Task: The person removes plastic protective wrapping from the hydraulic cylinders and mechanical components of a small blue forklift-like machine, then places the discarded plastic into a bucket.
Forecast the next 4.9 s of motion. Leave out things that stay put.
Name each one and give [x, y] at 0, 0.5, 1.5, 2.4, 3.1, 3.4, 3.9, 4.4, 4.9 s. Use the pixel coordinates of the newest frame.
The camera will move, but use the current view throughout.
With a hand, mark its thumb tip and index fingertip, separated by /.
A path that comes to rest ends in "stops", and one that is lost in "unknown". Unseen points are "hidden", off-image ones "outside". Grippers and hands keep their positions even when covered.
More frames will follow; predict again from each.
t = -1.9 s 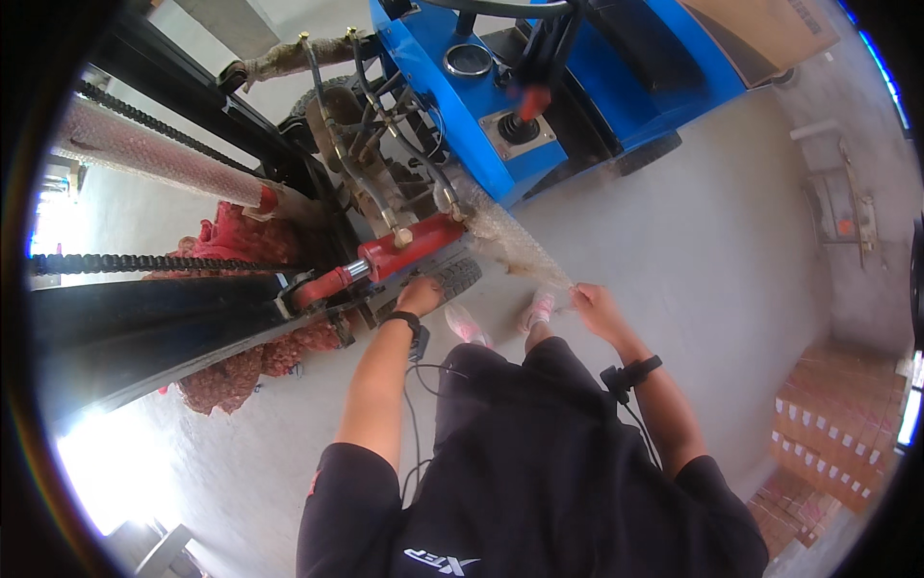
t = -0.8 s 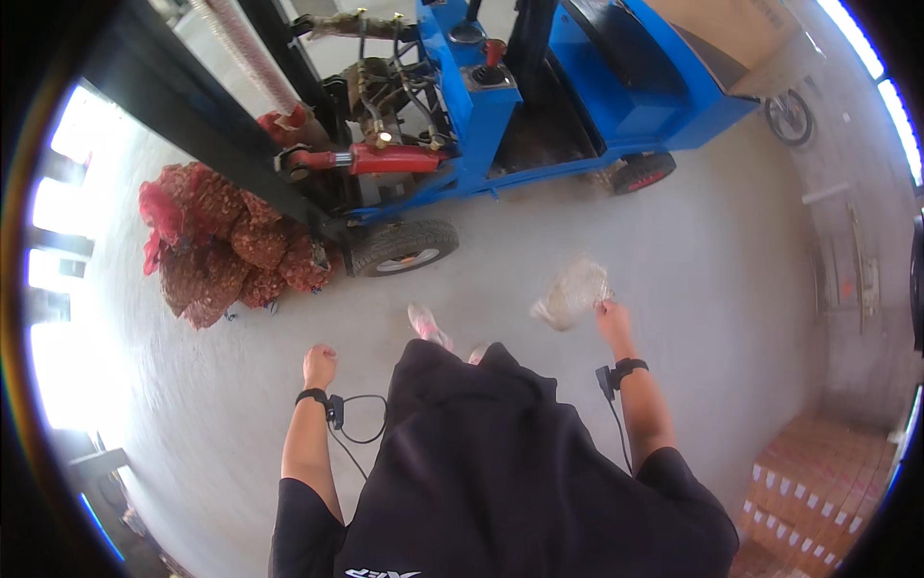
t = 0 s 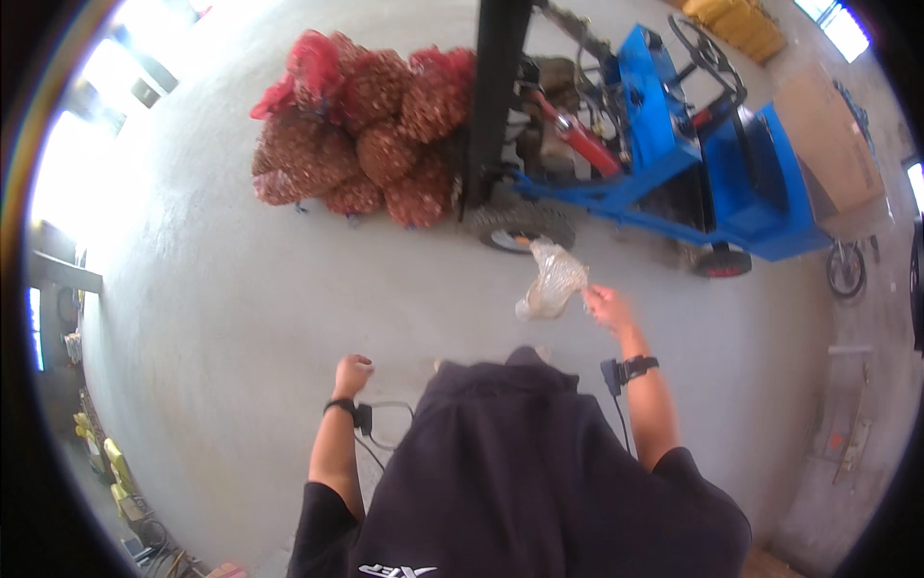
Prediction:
crumpled clear bubble wrap piece: [552, 282] [375, 282] [224, 390] [142, 226] [160, 119] [183, 84] [231, 25] outside outside
left hand: [373, 365]/[366, 364] [366, 353]/[353, 335] [205, 405]/[204, 411] [141, 220]/[140, 224] [161, 122]/[161, 120] [185, 80]/[185, 79] [232, 27]/[234, 23] [260, 0]/outside outside
right hand: [584, 288]/[577, 294] [378, 300]/[382, 299] [199, 313]/[209, 312] [181, 189]/[188, 189] [162, 101]/[164, 99] [188, 79]/[190, 76] [232, 25]/[236, 22] outside outside

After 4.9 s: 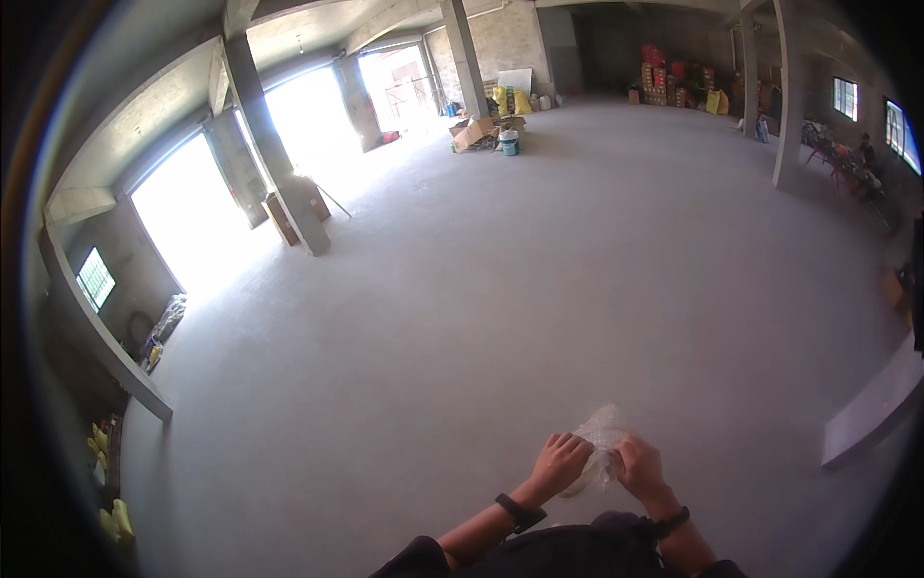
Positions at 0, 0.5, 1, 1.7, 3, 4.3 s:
crumpled clear bubble wrap piece: [599, 445] [550, 358] [488, 276] [463, 211] [442, 159] [456, 135]
left hand: [587, 453]/[589, 448] [538, 311]/[538, 308] [477, 235]/[477, 231] [457, 179]/[455, 178] [443, 139]/[442, 139] [457, 118]/[457, 118]
right hand: [613, 453]/[618, 452] [558, 319]/[562, 316] [487, 237]/[490, 234] [460, 176]/[461, 174] [446, 137]/[447, 136] [462, 116]/[462, 116]

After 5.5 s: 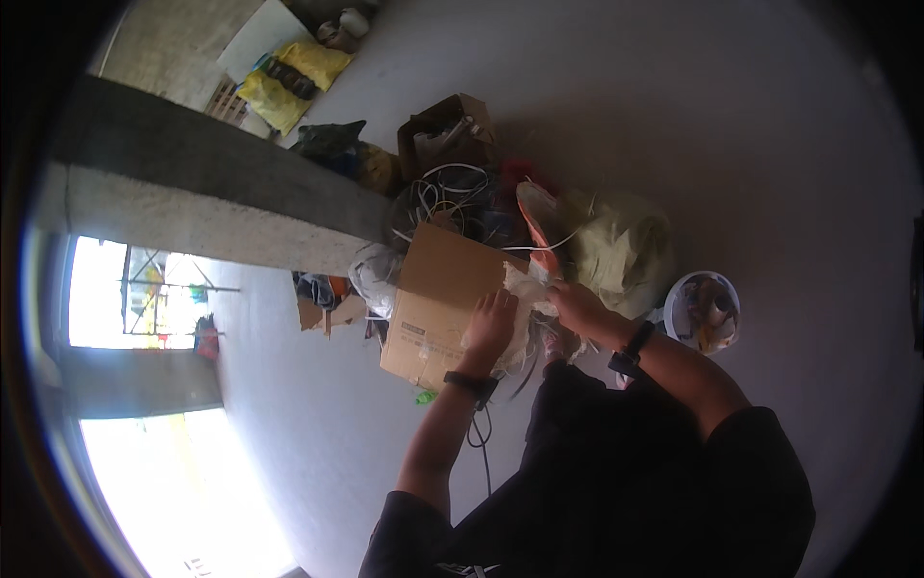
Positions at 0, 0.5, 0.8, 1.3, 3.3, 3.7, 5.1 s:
crumpled clear bubble wrap piece: [525, 303] [466, 233] [486, 226] [486, 226] hidden hidden hidden
left hand: [508, 309]/[511, 305] [456, 239]/[458, 232] [480, 317]/[473, 318] [636, 328]/[634, 317] unknown
right hand: [559, 305]/[553, 299] [481, 269]/[479, 264] [565, 336]/[572, 336] [663, 474]/[656, 483] [862, 497]/[858, 499] unknown

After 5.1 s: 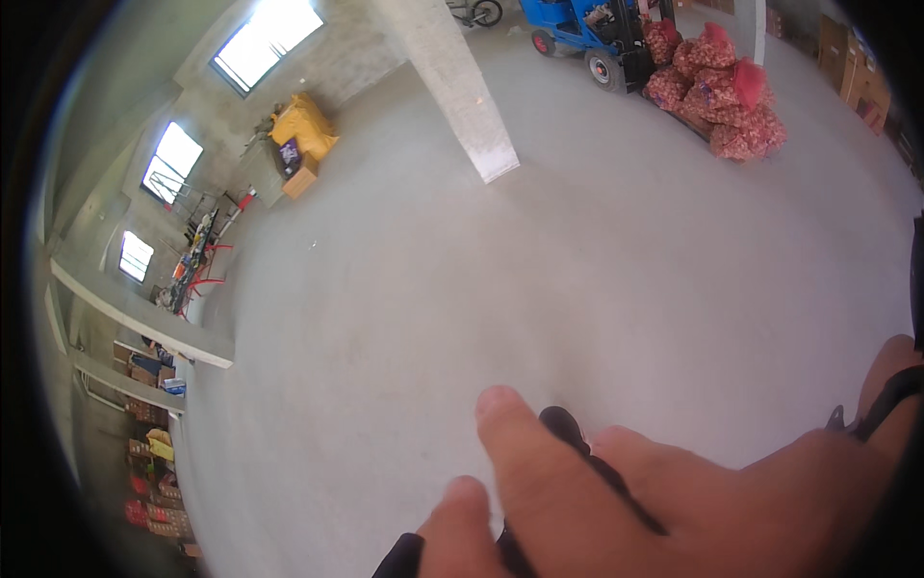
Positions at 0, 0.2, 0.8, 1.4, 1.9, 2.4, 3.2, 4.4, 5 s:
left hand: [476, 505]/[471, 503] [481, 443]/[475, 446] [538, 122]/[537, 122] [507, 131]/[502, 138] [516, 57]/[515, 58] [505, 54]/[504, 56] [582, 0]/[584, 0] stops
right hand: [564, 508]/[524, 487] [602, 185]/[577, 188] [675, 248]/[677, 250] [597, 69]/[599, 72] [604, 83]/[604, 85] [583, 11]/[586, 13] [580, 6]/[589, 7] [583, 2]/[585, 5] [581, 2]/[581, 4]

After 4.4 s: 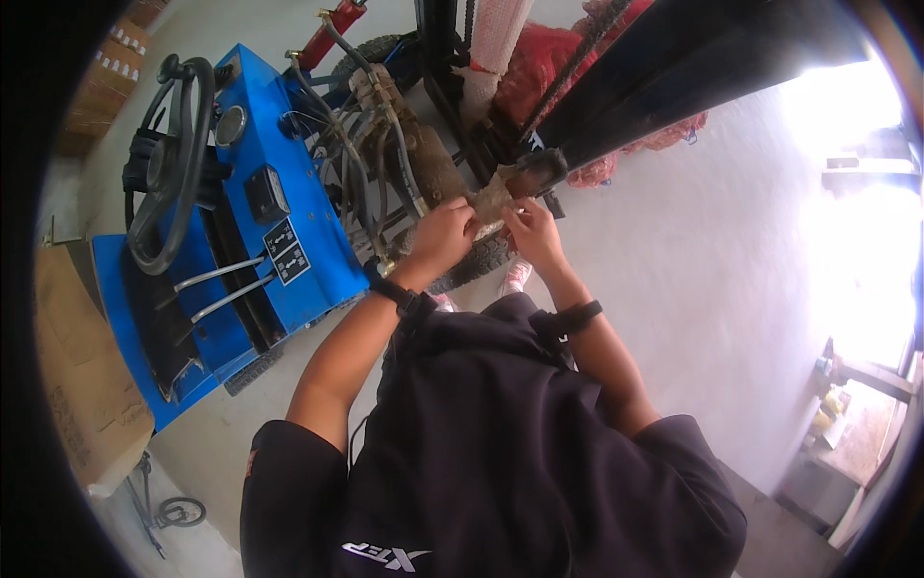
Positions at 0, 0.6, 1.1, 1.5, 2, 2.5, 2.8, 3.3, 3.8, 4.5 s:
dirty taped bubble wrap piece: [488, 204] [493, 209] [514, 216] [513, 215] [496, 223] [494, 219] [466, 233] [461, 232] [454, 234] [480, 227]
left hand: [480, 224]/[472, 221] [463, 215]/[460, 213] [513, 216]/[529, 202] [511, 225]/[508, 216] [502, 237]/[493, 224] [505, 232]/[492, 231] [494, 220]/[480, 218] [471, 220]/[460, 220] [479, 214]/[472, 209] [487, 228]/[492, 221]
right hand: [505, 212]/[505, 209] [533, 225]/[534, 229] [537, 226]/[536, 231] [529, 229]/[530, 224] [523, 233]/[515, 208] [525, 234]/[512, 217] [509, 217]/[499, 207] [527, 214]/[518, 218] [494, 233]/[492, 227] [496, 242]/[494, 241]

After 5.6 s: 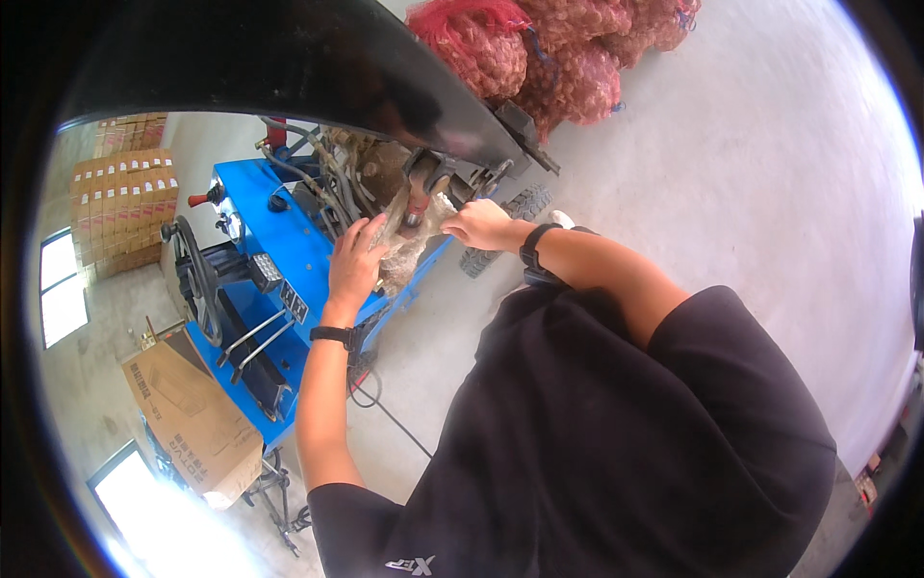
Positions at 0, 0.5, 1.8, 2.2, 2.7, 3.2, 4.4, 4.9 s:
dirty taped bubble wrap piece: [409, 243] [412, 238] [414, 234] [403, 235] [402, 226] [410, 205] [420, 196] [417, 209]
left hand: [376, 255]/[385, 246] [394, 256]/[397, 239] [401, 242]/[399, 243] [371, 234]/[369, 235] [358, 218]/[358, 220] [385, 214]/[376, 198] [418, 307]/[414, 299] [413, 265]/[409, 260]
right hand: [452, 231]/[452, 233] [437, 254]/[417, 237] [426, 248]/[411, 245] [451, 251]/[454, 251] [466, 255]/[465, 254] [464, 250]/[465, 252] [422, 240]/[432, 235] [430, 244]/[436, 244]

